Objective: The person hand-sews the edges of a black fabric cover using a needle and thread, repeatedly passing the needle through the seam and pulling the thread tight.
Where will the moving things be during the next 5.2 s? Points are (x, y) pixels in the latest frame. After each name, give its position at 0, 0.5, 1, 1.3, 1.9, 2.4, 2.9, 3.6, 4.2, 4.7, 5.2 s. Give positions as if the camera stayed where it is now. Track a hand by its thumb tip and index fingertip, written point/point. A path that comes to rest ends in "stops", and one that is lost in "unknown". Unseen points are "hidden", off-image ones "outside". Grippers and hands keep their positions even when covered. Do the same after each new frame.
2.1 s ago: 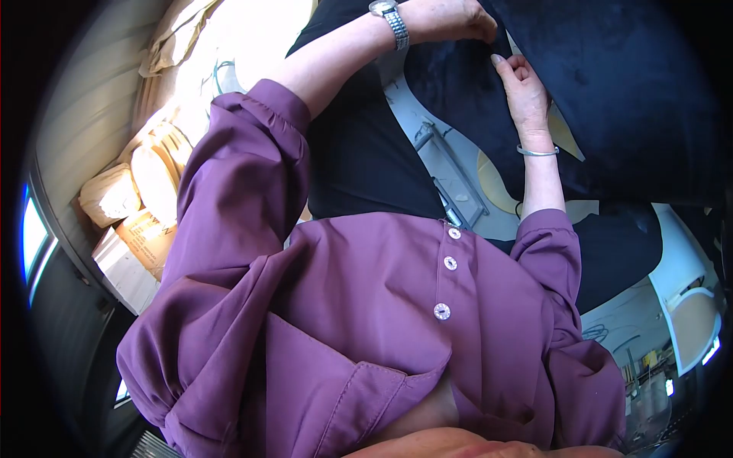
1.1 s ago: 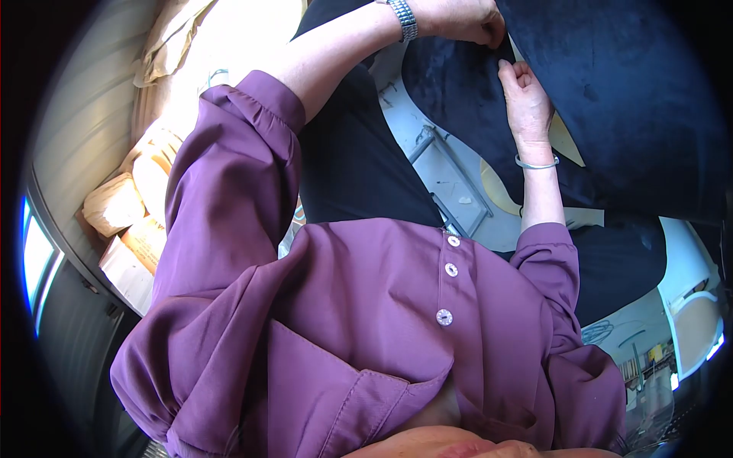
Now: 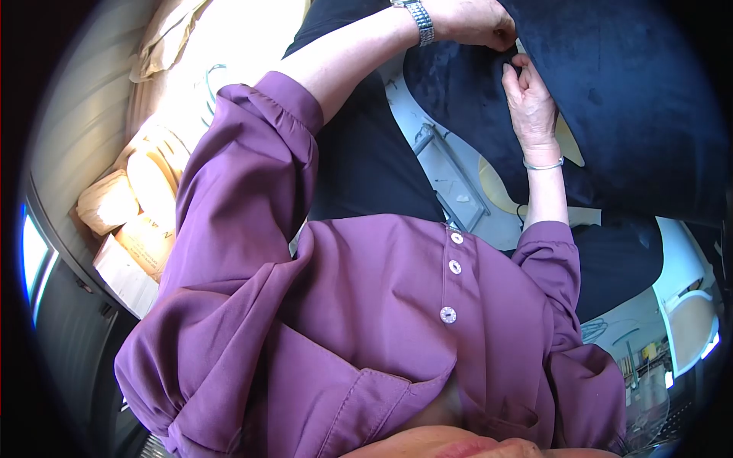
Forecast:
sewing needle with black thread: hidden (486, 4) (464, 45) (309, 40) (136, 106) (181, 25) (505, 28) (526, 68) (531, 65) (526, 64) (524, 64)
left hand: (503, 44)/(503, 41) (493, 39)/(498, 35) (445, 52)/(450, 55) (91, 86)/(91, 95) (116, 112)/(119, 106) (172, 24)/(176, 17) (502, 44)/(496, 46) (515, 63)/(508, 62) (517, 61)/(524, 56) (512, 58)/(511, 55) (512, 61)/(513, 60)
right hand: (507, 66)/(517, 72) (516, 75)/(518, 78) (518, 77)/(524, 77) (512, 74)/(529, 65) (504, 86)/(509, 68) (484, 90)/(490, 85) (517, 74)/(523, 74) (511, 72)/(522, 68) (509, 67)/(523, 58) (510, 62)/(524, 55) (516, 73)/(520, 78)

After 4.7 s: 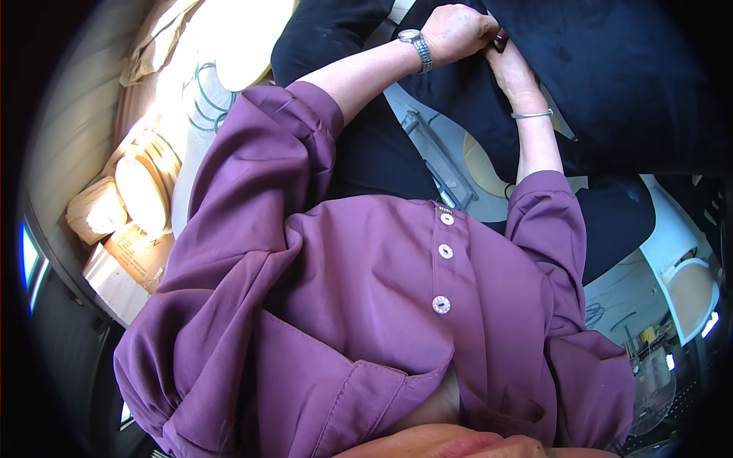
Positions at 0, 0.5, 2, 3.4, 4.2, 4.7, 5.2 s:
left hand: (487, 36)/(486, 33) (487, 38)/(489, 37) (449, 20)/(452, 14) (471, 19)/(475, 19) (474, 19)/(478, 20) (474, 21)/(475, 23) (479, 25)/(484, 22)
right hand: (485, 41)/(499, 34) (491, 48)/(496, 53) (488, 51)/(491, 44) (488, 53)/(488, 43) stops

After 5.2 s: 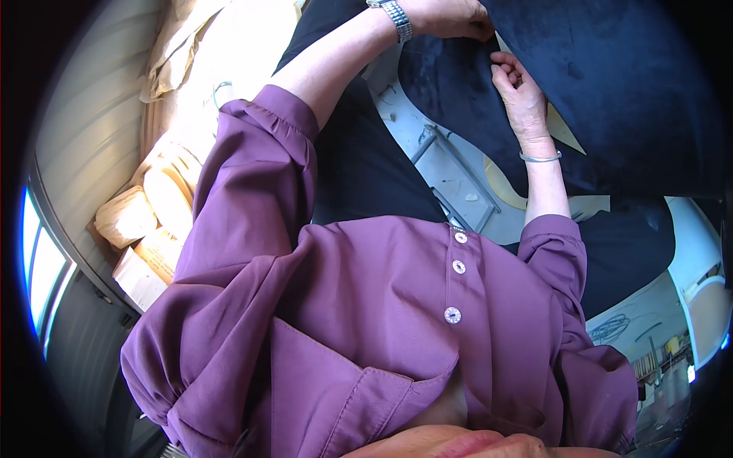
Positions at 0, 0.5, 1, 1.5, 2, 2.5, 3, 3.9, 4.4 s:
sewing needle with black thread: hidden hidden (514, 61) (521, 70) (512, 53) (521, 74) (373, 44) (132, 108) hidden
left hand: (483, 36)/(489, 32) (495, 54)/(500, 47) (490, 67)/(499, 60) (491, 68)/(500, 67) (480, 50)/(508, 51) (495, 67)/(509, 63) (517, 131)/(530, 129) (99, 114)/(99, 109) (454, 35)/(460, 31)
right hand: (491, 68)/(492, 57) (494, 65)/(499, 59) (496, 62)/(506, 49) (492, 60)/(504, 50) (493, 64)/(499, 51) (493, 61)/(506, 43) (507, 57)/(508, 46) (499, 66)/(506, 64) (498, 68)/(498, 57)

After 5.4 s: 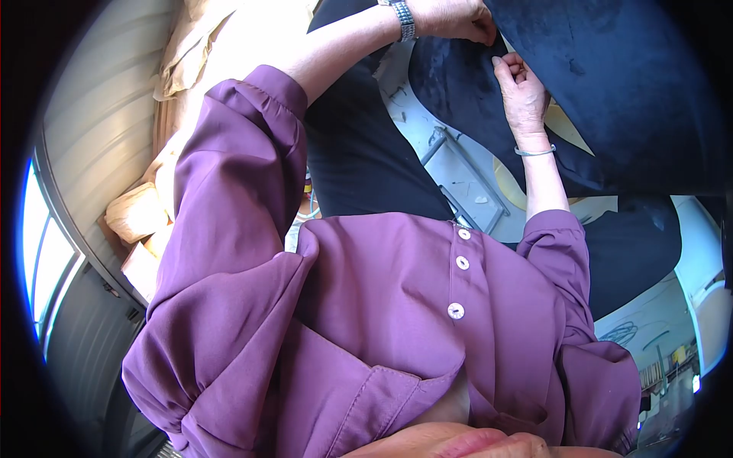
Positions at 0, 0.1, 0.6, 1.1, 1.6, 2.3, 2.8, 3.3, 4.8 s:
left hand: (483, 39)/(486, 36) (485, 40)/(487, 37) (487, 40)/(494, 36) (485, 39)/(480, 36) (469, 27)/(477, 31) (472, 32)/(483, 36) (479, 33)/(489, 40) stops

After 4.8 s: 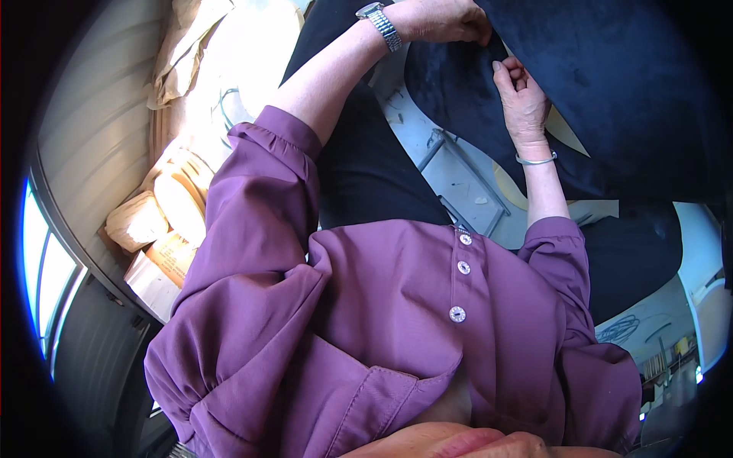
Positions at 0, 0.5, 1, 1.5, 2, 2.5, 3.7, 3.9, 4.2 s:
sewing needle with black thread: hidden hidden (479, 24) (371, 14) (261, 33) (183, 68) hidden hidden (498, 53)
left hand: (476, 37)/(480, 37) (481, 40)/(486, 35) (471, 41)/(482, 33) (502, 80)/(516, 75) (295, 217)/(331, 218) (177, 75)/(178, 69) (487, 59)/(495, 55) stops
right hand: (493, 63)/(502, 66) (496, 67)/(503, 64) (501, 69)/(509, 69) (510, 82)/(520, 81) (505, 103)/(491, 82) (501, 113)/(504, 101) (512, 71)/(516, 66) (505, 72)/(511, 67) (502, 70)/(509, 69)

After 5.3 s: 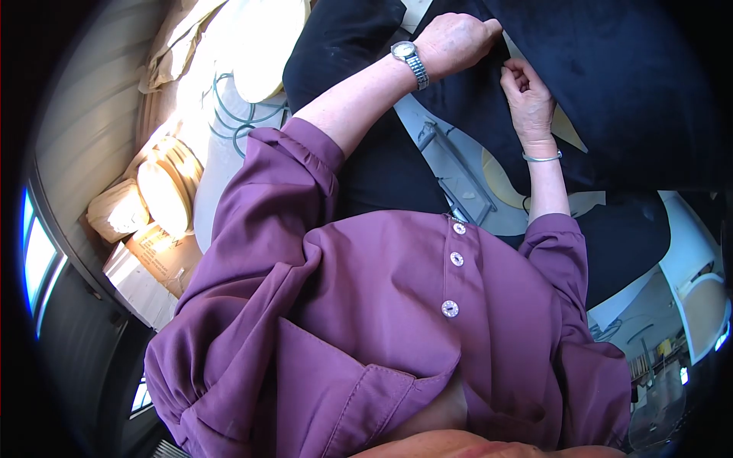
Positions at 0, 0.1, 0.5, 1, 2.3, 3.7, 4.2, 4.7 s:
sewing needle with black thread: hidden hidden (471, 60) (349, 12) (508, 56) (501, 64) (491, 61) hidden
left hand: (491, 41)/(490, 37) (483, 38)/(480, 34) (457, 60)/(455, 57) (343, 24)/(353, 30) (499, 53)/(497, 43) (471, 72)/(494, 61) (485, 64)/(499, 56) (499, 59)/(507, 55)
right hand: (503, 68)/(506, 67) (503, 70)/(504, 67) (506, 66)/(506, 65) (506, 65)/(506, 61) (508, 59)/(516, 57) (500, 69)/(504, 68) (501, 67)/(507, 66) (504, 61)/(519, 44)

